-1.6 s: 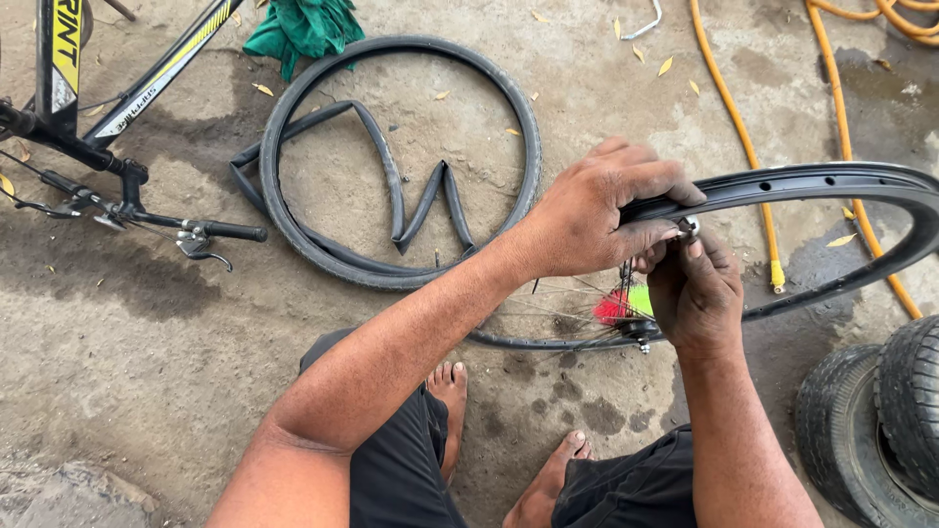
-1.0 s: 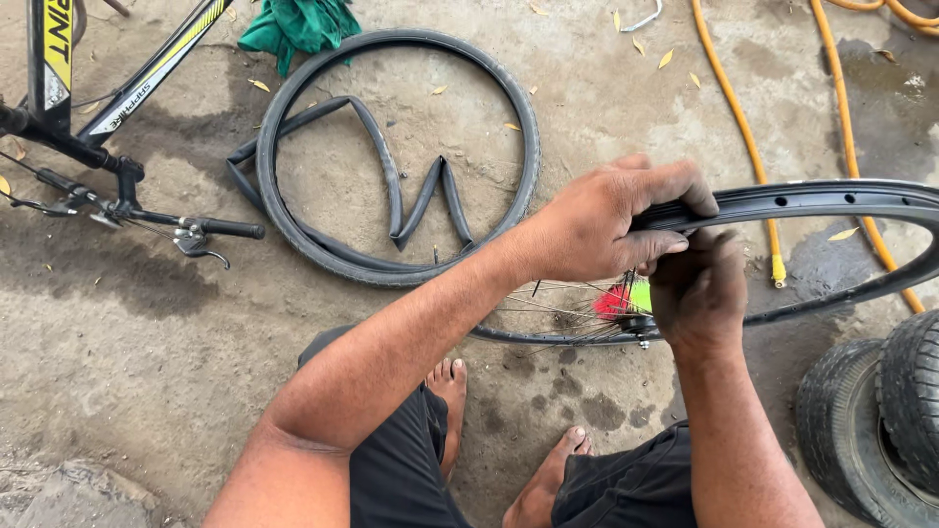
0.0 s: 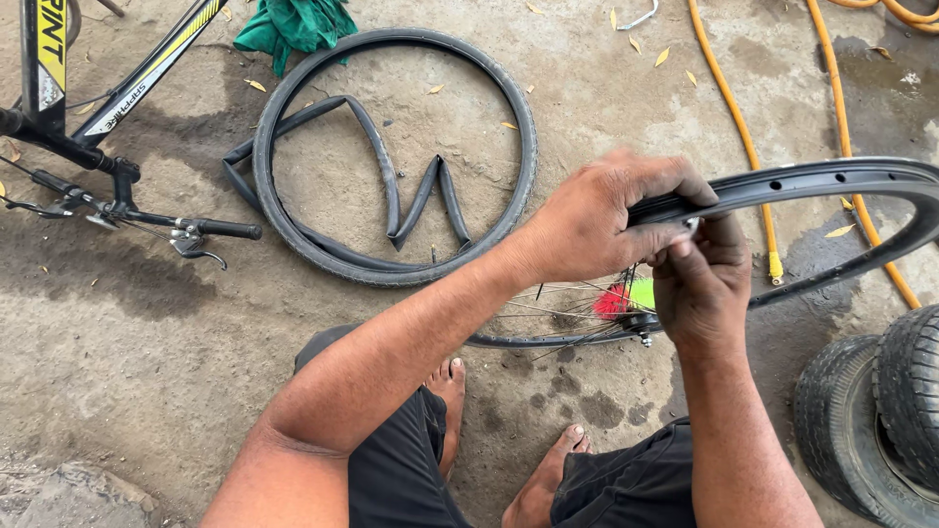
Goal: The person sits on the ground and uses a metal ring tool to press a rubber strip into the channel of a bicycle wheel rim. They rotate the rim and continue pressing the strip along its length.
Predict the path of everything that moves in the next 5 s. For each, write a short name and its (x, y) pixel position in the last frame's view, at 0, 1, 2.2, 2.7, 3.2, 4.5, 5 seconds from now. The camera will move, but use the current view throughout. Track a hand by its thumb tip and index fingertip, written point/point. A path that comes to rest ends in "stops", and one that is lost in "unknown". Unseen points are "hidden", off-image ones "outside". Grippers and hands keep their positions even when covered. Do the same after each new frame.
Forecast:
metal ring spoke wrench: (690, 227) (699, 227) (667, 214) (651, 208) (667, 223) (690, 215) (650, 194)
left hand: (680, 237)/(702, 197) (687, 237)/(705, 193) (652, 223)/(676, 185) (648, 221)/(669, 183) (665, 225)/(682, 186) (663, 225)/(691, 188) (645, 196)/(668, 159)
right hand: (680, 238)/(688, 196) (709, 214)/(694, 194) (678, 225)/(672, 187) (670, 217)/(663, 192) (686, 207)/(665, 197) (663, 220)/(669, 213) (663, 223)/(643, 194)

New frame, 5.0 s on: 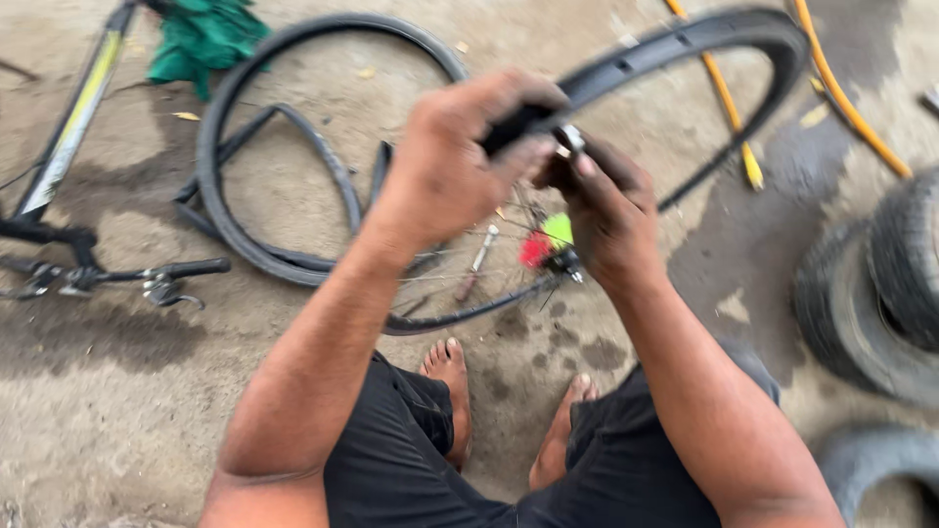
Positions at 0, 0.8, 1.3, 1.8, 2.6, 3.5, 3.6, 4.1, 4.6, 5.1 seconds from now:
black spoked bicycle wheel with colorful hub brush: (555, 252) (549, 262) (538, 260) (539, 277) (530, 259) (535, 266) (533, 271) (529, 268) (538, 277) (562, 247)
metal ring spoke wrench: (568, 141) (582, 149) (590, 154) (603, 180) (592, 166) (602, 163) (606, 175) (602, 159) (587, 171) (571, 159)
left hand: (549, 146)/(559, 102) (568, 182)/(581, 129) (574, 181)/(580, 126) (580, 200)/(593, 144) (574, 191)/(586, 129) (583, 183)/(589, 130) (587, 191)/(593, 132) (575, 182)/(582, 129) (568, 185)/(585, 132) (555, 176)/(578, 109)
right hand: (586, 168)/(562, 142) (588, 160)/(574, 124) (599, 161)/(584, 139) (603, 161)/(594, 130) (579, 184)/(580, 156) (602, 162)/(598, 131) (613, 156)/(605, 130) (611, 171)/(597, 144) (590, 179)/(584, 137) (571, 173)/(563, 159)

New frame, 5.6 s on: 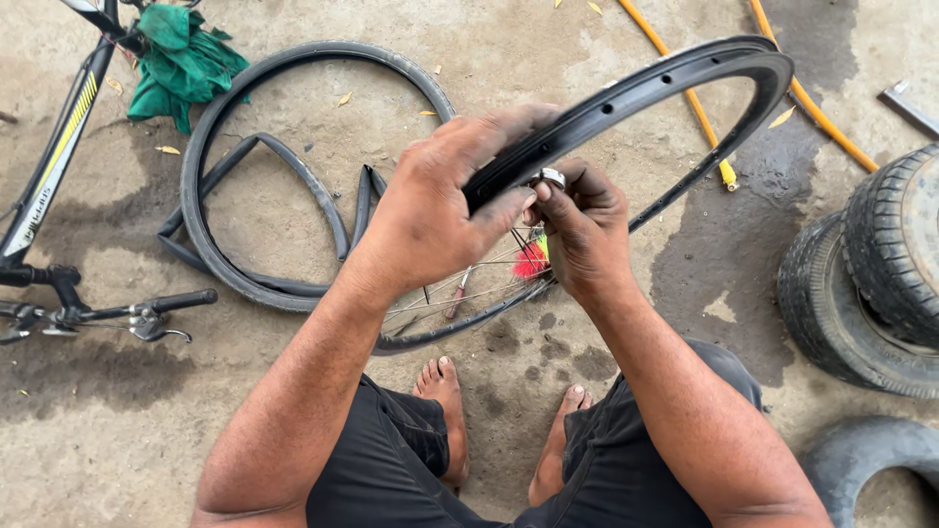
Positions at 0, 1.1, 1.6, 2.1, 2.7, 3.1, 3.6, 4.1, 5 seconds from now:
black spoked bicycle wheel with colorful hub brush: (538, 261) (513, 243) (528, 234) (537, 240) (532, 248) (533, 257) (506, 276) stops
metal ring spoke wrench: (549, 179) (580, 140) (571, 124) (555, 132) (557, 134) (571, 134) (588, 149) (590, 153) (589, 143)
left hand: (525, 197)/(539, 109) (468, 122)/(517, 133) (506, 170)/(503, 111) (511, 180)/(509, 118) (507, 184)/(504, 126) (511, 180)/(509, 129) (522, 196)/(514, 149) (526, 192)/(517, 143) (528, 185)/(520, 144)
right hand: (543, 185)/(543, 181) (583, 177)/(578, 172) (565, 143)/(561, 127) (550, 149)/(563, 138) (581, 135)/(563, 113) (547, 142)/(580, 106) (568, 156)/(579, 129) (601, 135)/(585, 136) (602, 129)/(579, 124)

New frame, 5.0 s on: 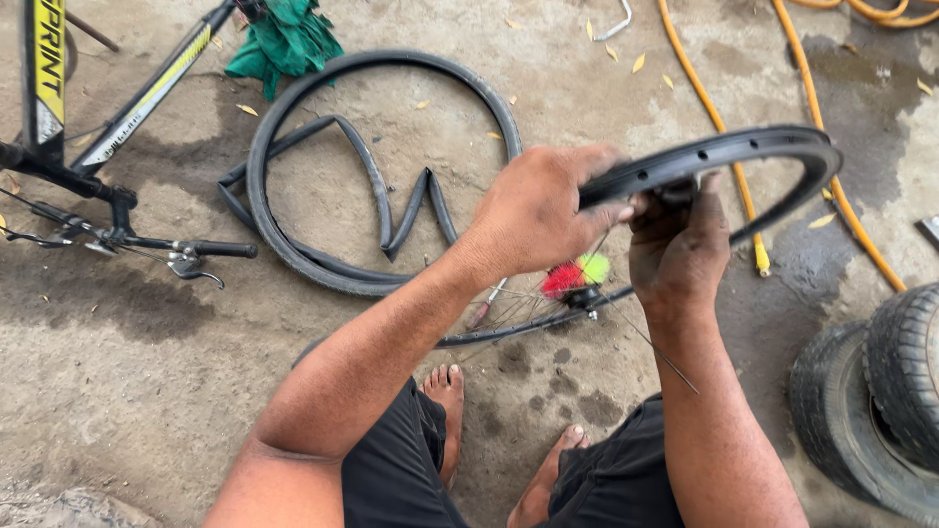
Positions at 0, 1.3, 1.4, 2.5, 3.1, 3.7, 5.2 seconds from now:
black spoked bicycle wheel with colorful hub brush: (578, 287) (596, 283) (597, 282) (592, 283) (590, 289) (641, 301) (597, 308)
metal ring spoke wrench: (679, 189) (661, 179) (662, 178) (654, 169) (649, 185) (644, 186) (610, 216)
left hand: (626, 211)/(625, 173) (610, 202)/(617, 153) (609, 202)/(617, 152) (599, 194)/(600, 148) (603, 207)/(609, 158) (617, 212)/(645, 138) (595, 167)/(595, 143)
right hand: (697, 179)/(673, 170) (681, 171)/(667, 161) (693, 166)/(661, 163) (677, 185)/(653, 159) (647, 193)/(639, 161) (674, 180)/(644, 180) (610, 202)/(591, 204)

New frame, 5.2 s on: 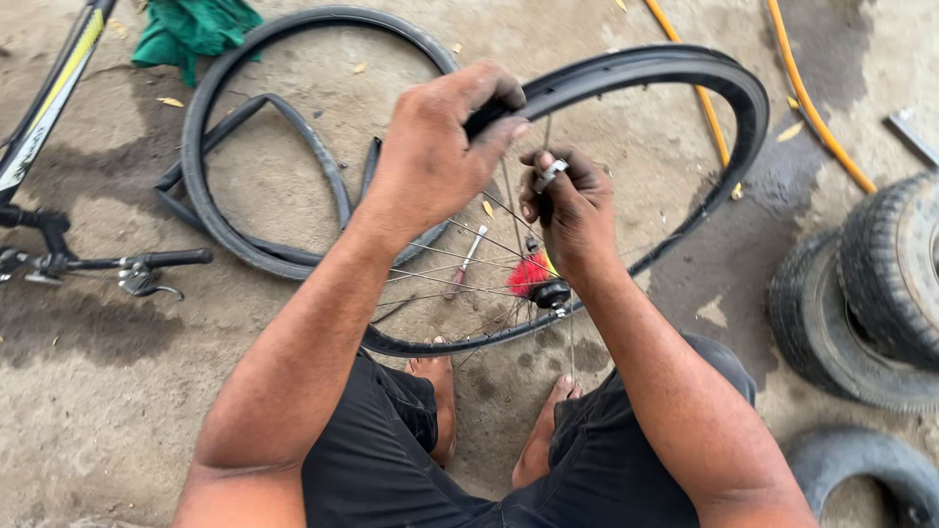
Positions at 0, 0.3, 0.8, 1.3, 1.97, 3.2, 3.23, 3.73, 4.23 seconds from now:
black spoked bicycle wheel with colorful hub brush: (540, 282) (543, 285) (543, 276) (561, 273) (577, 313) (568, 284) (568, 284) (562, 290) (564, 294)
metal ring spoke wrench: (550, 175) (556, 186) (555, 199) (560, 199) (574, 207) (629, 190) (622, 195) (574, 202) (562, 218)
left hand: (519, 127)/(514, 101) (518, 123)/(535, 85) (526, 133)/(540, 74) (505, 142)/(519, 74) (513, 168)/(520, 130) unknown
right hand: (547, 159)/(529, 164) (545, 165)/(525, 167) (543, 179)/(522, 200) (551, 185)/(539, 205) (569, 203)/(557, 218) (629, 191)/(615, 187) (620, 196)/(608, 187) (577, 230)/(574, 178) (565, 214)/(556, 195)

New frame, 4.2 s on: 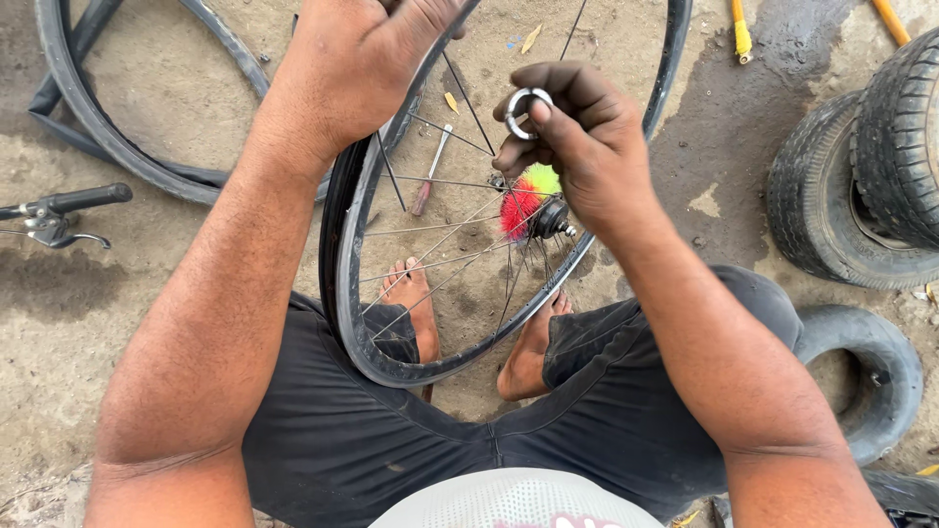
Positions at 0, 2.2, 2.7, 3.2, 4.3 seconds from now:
black spoked bicycle wheel with colorful hub brush: (536, 211) (514, 170) (502, 168) (500, 174) (506, 180)
metal ring spoke wrench: (528, 113) (449, 164) hidden hidden hidden
left hand: (443, 8)/(441, 2) (447, 122)/(458, 76) (462, 127)/(460, 93) (465, 112)/(502, 77) (463, 142)/(459, 98)
right hand: (536, 103)/(524, 75) (542, 117)/(542, 110) (563, 105)/(566, 94) (541, 132)/(547, 118) (541, 142)/(538, 130)

